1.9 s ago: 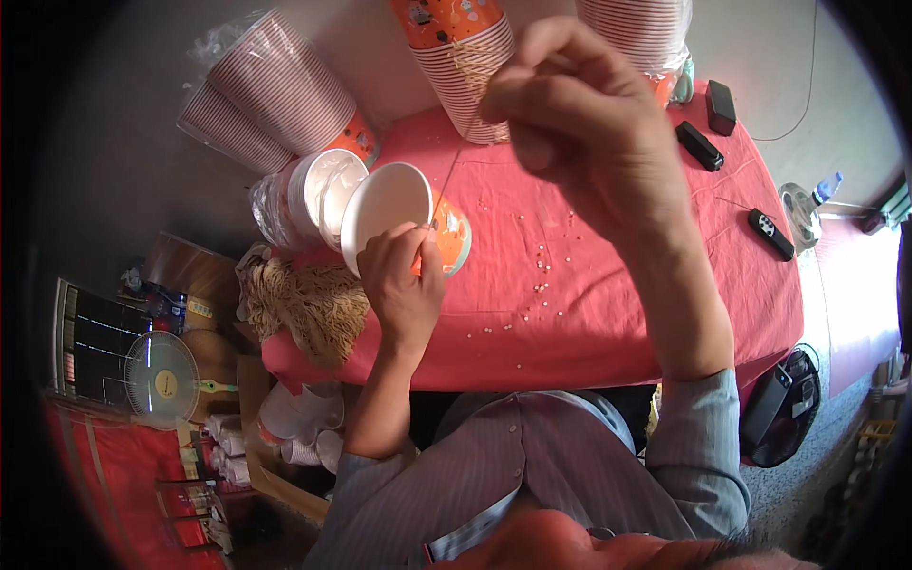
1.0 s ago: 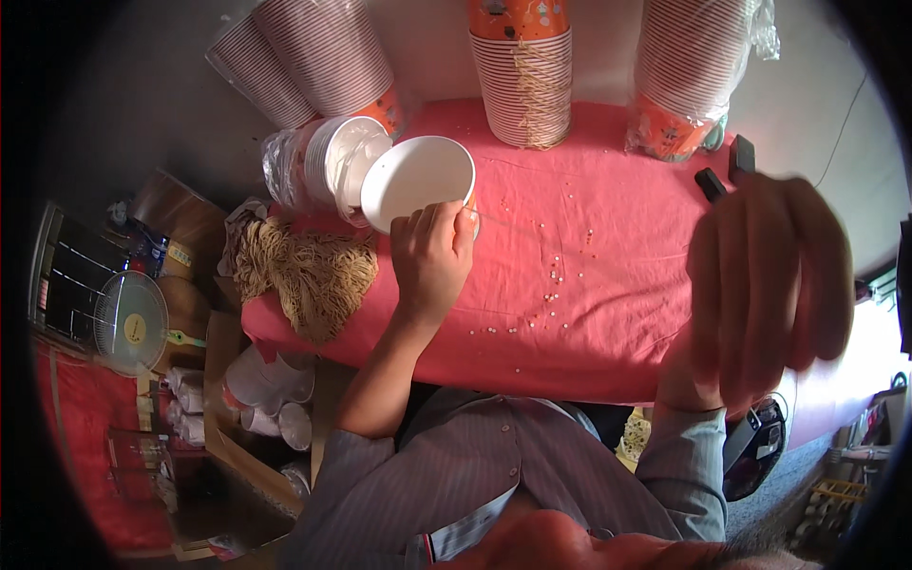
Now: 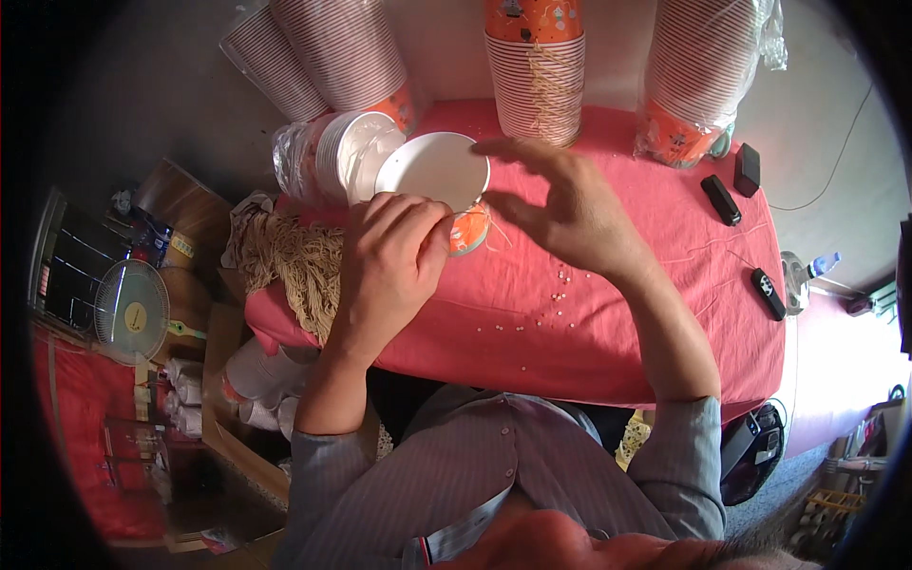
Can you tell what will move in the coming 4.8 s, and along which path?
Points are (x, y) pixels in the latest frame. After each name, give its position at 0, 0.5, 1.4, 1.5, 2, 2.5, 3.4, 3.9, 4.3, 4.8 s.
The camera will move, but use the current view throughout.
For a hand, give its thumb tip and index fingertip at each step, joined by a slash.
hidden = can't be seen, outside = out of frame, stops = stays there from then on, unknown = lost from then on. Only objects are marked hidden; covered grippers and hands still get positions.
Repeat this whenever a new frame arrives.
orange paper bucket: (435, 185) (446, 192) (485, 230) (484, 224) (486, 174) (496, 179) (508, 182) (510, 186) (509, 174) (507, 176)
tan string: (482, 214) (462, 213) (458, 208) (456, 211) (442, 223) (444, 227) (452, 231) (456, 238) (457, 233) (458, 227)
left hand: (443, 224)/(445, 213) (410, 199)/(414, 177) (435, 197)/(429, 209) (434, 200)/(428, 211) (414, 215)/(412, 226) (422, 215)/(418, 227) (435, 208)/(430, 218) (442, 201)/(435, 215) (450, 234)/(446, 208) (437, 231)/(436, 223)
right hand: (492, 198)/(482, 150) (483, 209)/(480, 203) (478, 206)/(481, 199) (474, 211)/(479, 202) (463, 219)/(467, 217) (461, 226)/(468, 223) (468, 227)/(473, 222) (463, 243)/(466, 233) (473, 228)/(473, 219) (474, 231)/(474, 222)

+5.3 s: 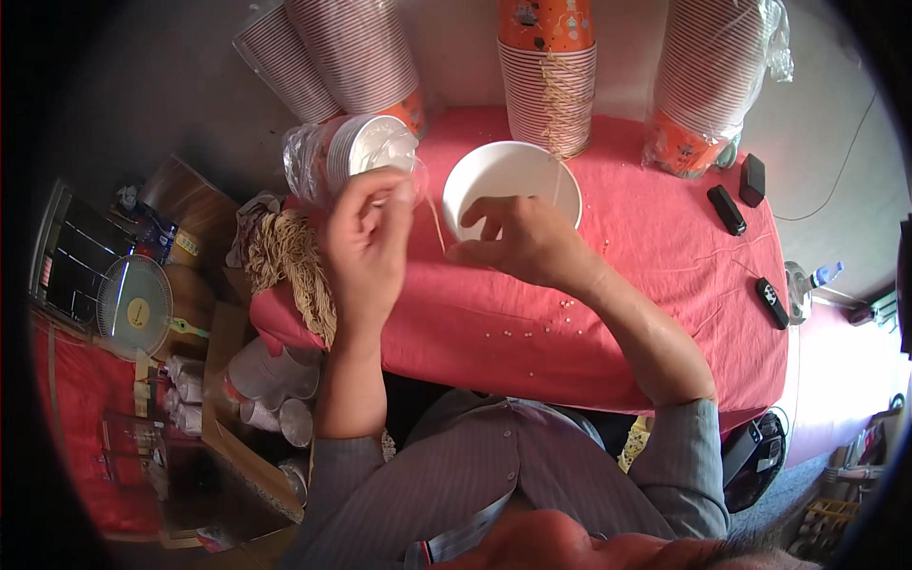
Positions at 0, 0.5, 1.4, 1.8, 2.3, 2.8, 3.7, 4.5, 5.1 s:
orange paper bucket: (512, 188) (518, 242) stops
tan string: (435, 221) (472, 232) (470, 205) (474, 206) (465, 200) (473, 194) (468, 226) (462, 213) (470, 222)
left hand: (402, 189)/(403, 185) (452, 205)/(456, 193) (462, 213)/(464, 219) (461, 231)/(466, 240) (455, 206)/(464, 219) (450, 199)/(457, 205) (458, 224)/(468, 224) (448, 213)/(454, 226) (454, 228)/(460, 231)
right hand: (465, 252)/(476, 227) (474, 182)/(469, 195) (485, 202)/(467, 175) (496, 186)/(481, 164) (482, 224)/(480, 213) (502, 182)/(501, 177) (472, 209)/(466, 204) (485, 213)/(482, 203) (484, 206)/(485, 204)

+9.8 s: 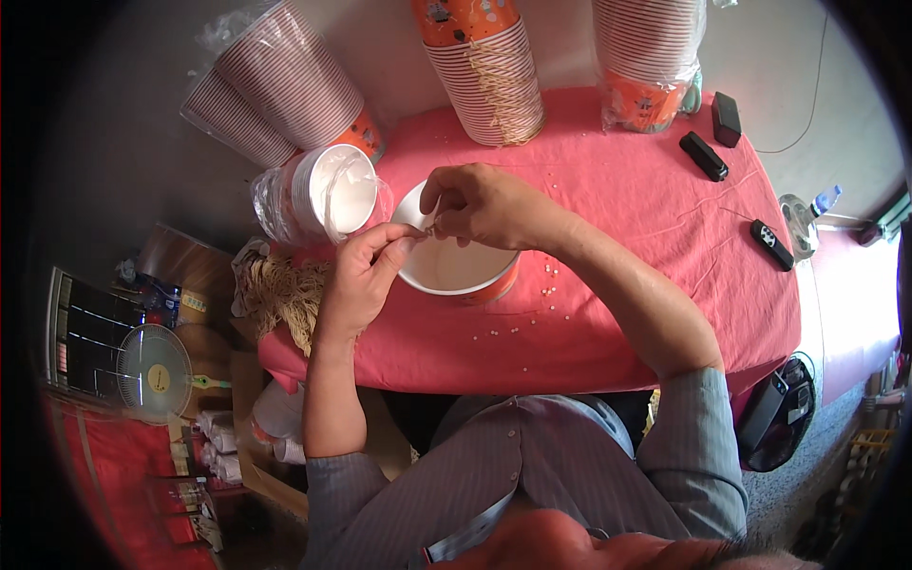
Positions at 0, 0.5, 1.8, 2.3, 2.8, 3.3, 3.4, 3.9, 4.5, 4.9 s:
orange paper bucket: (459, 252) (459, 252) (459, 252) (459, 252) (450, 245) (447, 232) (451, 237) (456, 229) stops
tan string: (430, 228) (425, 229) (416, 222) (427, 224) (422, 203) (433, 221) (423, 233) (407, 244) (404, 239) (419, 245)
left hand: (412, 238)/(422, 238) (412, 243)/(416, 240) (388, 227)/(390, 225) (432, 232)/(428, 209) (396, 221)/(395, 212) (379, 233)/(384, 230) (387, 235)/(392, 231) (412, 253)/(411, 249) (417, 259)/(416, 246) (424, 253)/(420, 238)
right hand: (445, 226)/(434, 214) (445, 226)/(436, 208) (455, 215)/(441, 205) (449, 206)/(432, 198) (458, 187)/(443, 175) (463, 172)/(459, 161) (445, 199)/(442, 175) (430, 233)/(430, 231) (414, 214)/(417, 226) (417, 223)/(418, 229)

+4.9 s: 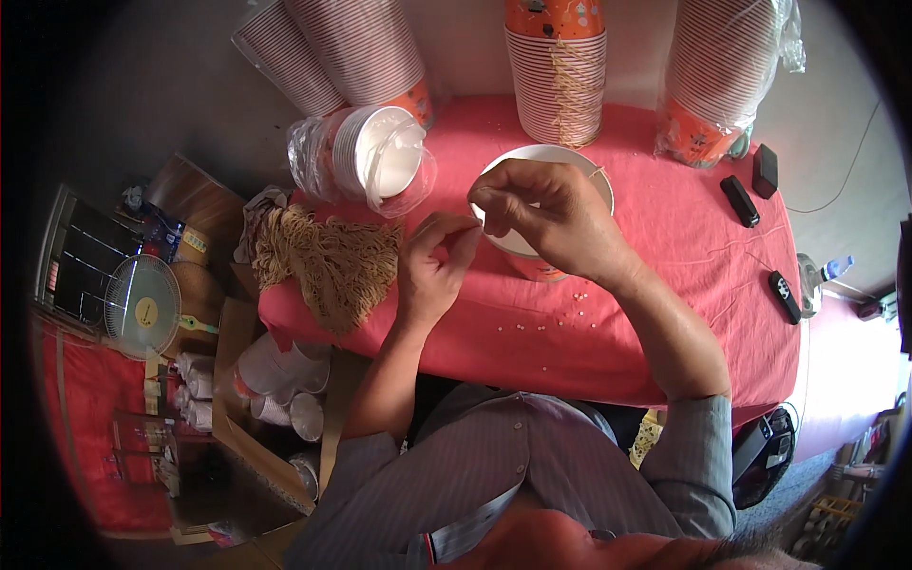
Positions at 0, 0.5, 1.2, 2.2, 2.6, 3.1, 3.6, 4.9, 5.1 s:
orange paper bucket: (543, 214) (554, 195) (501, 191) (499, 191) (494, 195) outside outside (532, 5) (532, 5)
tan string: (482, 224) (591, 180) (480, 201) hidden hidden outside outside hidden hidden
left hand: (470, 234)/(471, 218) (470, 237)/(468, 228) (441, 199)/(442, 191) (446, 170)/(454, 161) (445, 170)/(460, 168) (467, 178)/(467, 175) (460, 181)/(459, 176) (357, 172)/(354, 164) (321, 178)/(320, 165)
right hand: (484, 201)/(480, 207) (477, 226)/(468, 221) (531, 214)/(536, 209) (550, 165)/(539, 143) (549, 154)/(537, 141) unknown

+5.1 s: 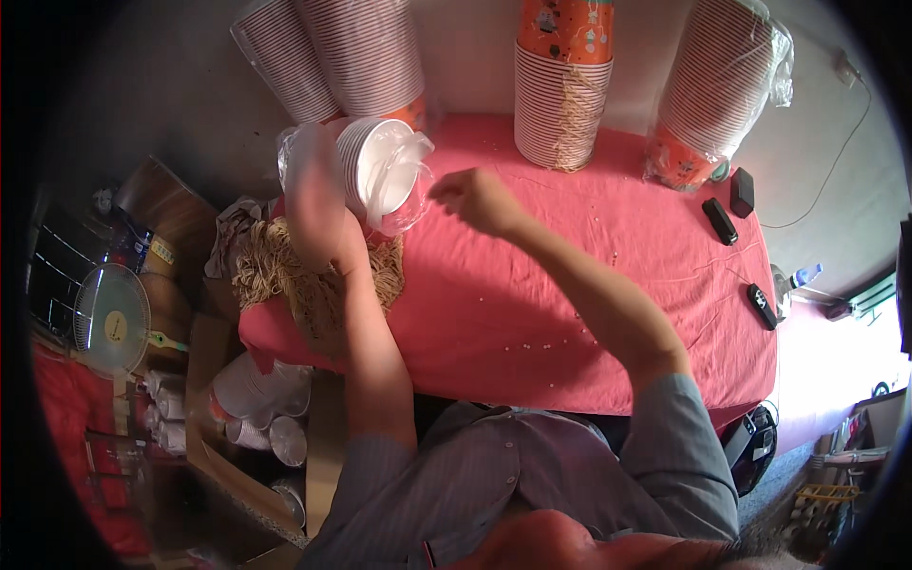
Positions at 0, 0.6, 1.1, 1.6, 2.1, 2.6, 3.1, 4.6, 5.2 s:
orange paper bucket: (388, 165) (398, 155) (403, 155) (416, 154) (436, 165) (497, 209) stops
tan string: hidden hidden hidden hidden hidden hidden hidden (470, 259) (515, 211)
left hand: (321, 186)/(321, 171) (364, 174)/(355, 164) (372, 179)/(362, 164) (373, 178)/(363, 161) (370, 178)/(361, 160) (326, 192)/(321, 185) (321, 285)/(320, 276) (477, 307)/(473, 308) (537, 314)/(535, 306)
right hand: (445, 194)/(433, 189) (376, 202)/(393, 207) (383, 201)/(399, 204) (407, 207)/(420, 207) (451, 204)/(459, 202) (530, 248)/(527, 241) (522, 258)/(527, 251) (468, 283)/(453, 295) (518, 227)/(501, 232)

